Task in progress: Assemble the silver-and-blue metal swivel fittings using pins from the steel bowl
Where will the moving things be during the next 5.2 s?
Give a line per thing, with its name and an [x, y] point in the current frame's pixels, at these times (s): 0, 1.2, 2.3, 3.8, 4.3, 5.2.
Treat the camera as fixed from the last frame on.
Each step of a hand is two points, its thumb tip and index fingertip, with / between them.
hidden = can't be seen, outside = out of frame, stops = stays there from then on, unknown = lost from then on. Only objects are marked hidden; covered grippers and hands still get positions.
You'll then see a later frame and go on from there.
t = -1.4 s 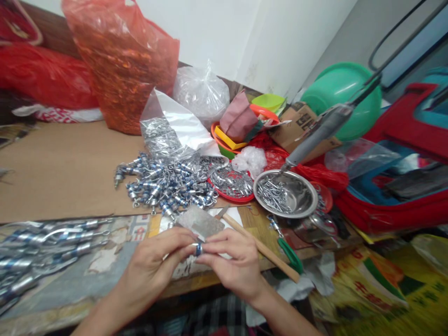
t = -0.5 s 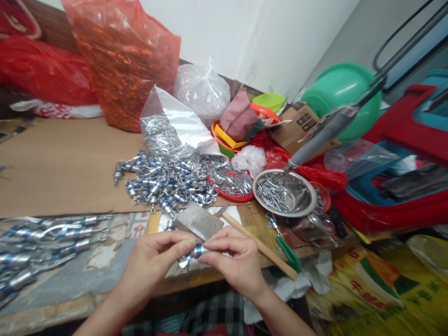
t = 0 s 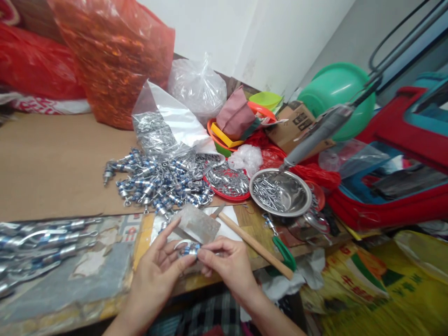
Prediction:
wooden-handled hammer: [252, 242] [252, 242] [252, 242] [248, 234] [256, 255] [253, 230]
silver-and-blue swivel fitting: [191, 248] [192, 243] [192, 243] [193, 244] [193, 243] [198, 233]
left hand: [195, 251]/[177, 219] [195, 240]/[172, 210] [195, 240]/[173, 211] [194, 240]/[171, 211] [196, 240]/[170, 211] [191, 229]/[189, 225]
right hand: [202, 247]/[202, 249] [204, 232]/[191, 236] [201, 236]/[193, 236] [241, 235]/[238, 228] [243, 256]/[223, 237] [226, 184]/[225, 181]

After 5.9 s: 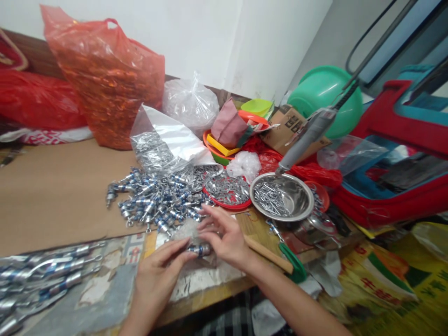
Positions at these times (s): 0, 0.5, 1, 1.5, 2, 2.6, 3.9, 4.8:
silver-and-blue swivel fitting: [198, 249] [194, 251] [196, 259] stops
left hand: [192, 250]/[191, 241] [190, 253]/[194, 250] [193, 260]/[194, 263] [199, 261]/[186, 234] [197, 255]/[177, 233] [195, 257]/[177, 237] stops
right hand: [207, 226]/[204, 200] [200, 255]/[204, 224] [210, 271]/[200, 268] [206, 252]/[205, 249] [229, 198]/[225, 191] [203, 244]/[195, 250] [190, 252]/[188, 254] [252, 260]/[238, 241]

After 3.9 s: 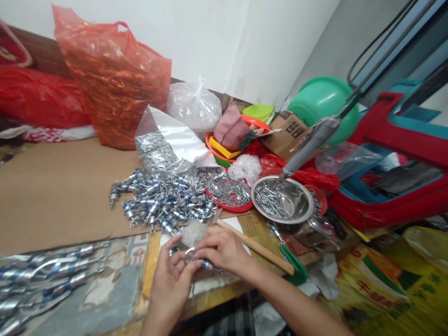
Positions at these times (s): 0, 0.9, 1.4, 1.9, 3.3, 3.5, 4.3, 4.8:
wooden-handled hammer: [253, 245] [255, 249] [264, 267] [250, 248] [256, 248] stops
left hand: [200, 258]/[181, 237] [201, 257]/[181, 237] [200, 257]/[179, 235] [200, 258]/[197, 258] [199, 255]/[199, 252] [201, 259]/[204, 263] [202, 256]/[184, 232] [200, 256]/[178, 229]
right hand: [196, 253]/[193, 255] [258, 261]/[245, 242] [265, 276]/[247, 258] [244, 242]/[239, 235] [218, 271]/[207, 263] [223, 274]/[208, 270] [235, 202]/[230, 202] [232, 204]/[228, 203]

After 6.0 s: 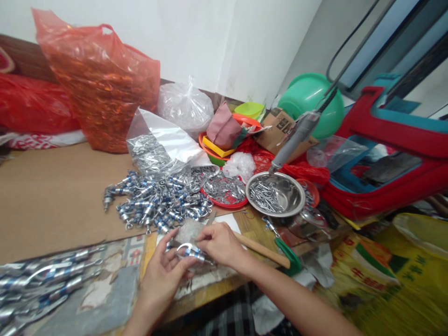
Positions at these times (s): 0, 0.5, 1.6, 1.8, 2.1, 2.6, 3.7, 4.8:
wooden-handled hammer: [249, 243] [249, 243] [249, 243] [249, 243] [249, 243] [254, 242] [249, 240] [258, 246]
left hand: [197, 253]/[177, 229] [198, 252]/[179, 230] [197, 253]/[180, 230] [198, 252]/[181, 230] [198, 254]/[195, 246] [197, 253]/[183, 232] [133, 258]/[126, 247] [185, 249]/[181, 251]
right hand: [200, 243]/[192, 243] [211, 250]/[200, 249] [197, 247]/[189, 251] [201, 251]/[190, 254] [213, 248]/[198, 247] [241, 240]/[235, 226] [235, 213]/[230, 210] [196, 236]/[190, 236]

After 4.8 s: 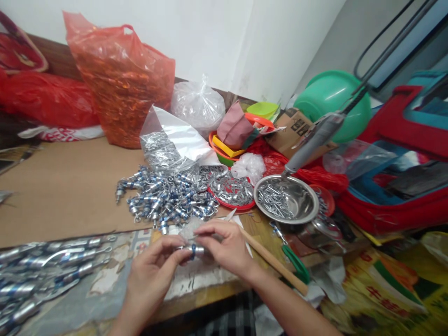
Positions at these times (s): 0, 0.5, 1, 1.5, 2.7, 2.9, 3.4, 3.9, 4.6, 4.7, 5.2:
wooden-handled hammer: [265, 253] [265, 253] [265, 253] [265, 253] [265, 253] [265, 253] [265, 253] [265, 253] [262, 248] [261, 248] [259, 264]
silver-and-blue swivel fitting: [193, 250] [194, 256] [205, 265] [205, 261] [200, 254] stops
left hand: [188, 248]/[185, 249] [194, 257]/[200, 253] [199, 265]/[203, 263] [199, 262]/[201, 265] [199, 250]/[170, 225] [197, 250]/[169, 227] [197, 251]/[170, 227] [197, 251]/[169, 227] [198, 251]/[170, 228] [198, 251]/[169, 228] [198, 252]/[173, 228]
right hand: [200, 236]/[194, 235] [202, 256]/[205, 246] [211, 264]/[214, 246] [226, 270]/[207, 267] [231, 194]/[231, 191] [213, 235]/[208, 231] [217, 243]/[201, 248] [193, 245]/[188, 236] [252, 248]/[245, 232] [253, 255]/[242, 232] [247, 262]/[236, 242]

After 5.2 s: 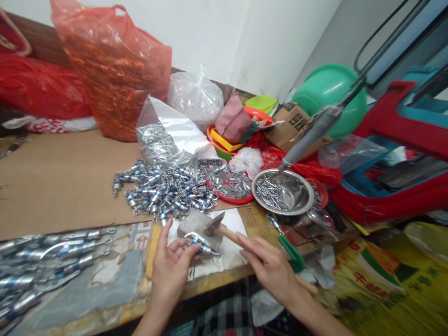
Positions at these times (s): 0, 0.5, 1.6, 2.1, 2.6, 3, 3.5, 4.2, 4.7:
wooden-handled hammer: [258, 252] [258, 248] [258, 248] [258, 248] [258, 248] [258, 248] [258, 248] [258, 248] [261, 239]
left hand: [198, 241]/[173, 220] [198, 238]/[197, 241] [199, 244]/[202, 240] [200, 243]/[202, 247] [204, 244]/[193, 221] [204, 244]/[187, 219] stops
right hand: [246, 250]/[236, 232] [236, 193]/[231, 190] [207, 241]/[209, 227] [218, 253]/[204, 251] [232, 190]/[226, 187] [233, 186]/[228, 184] [204, 238]/[194, 243] [220, 240]/[203, 243] [247, 235]/[240, 218]

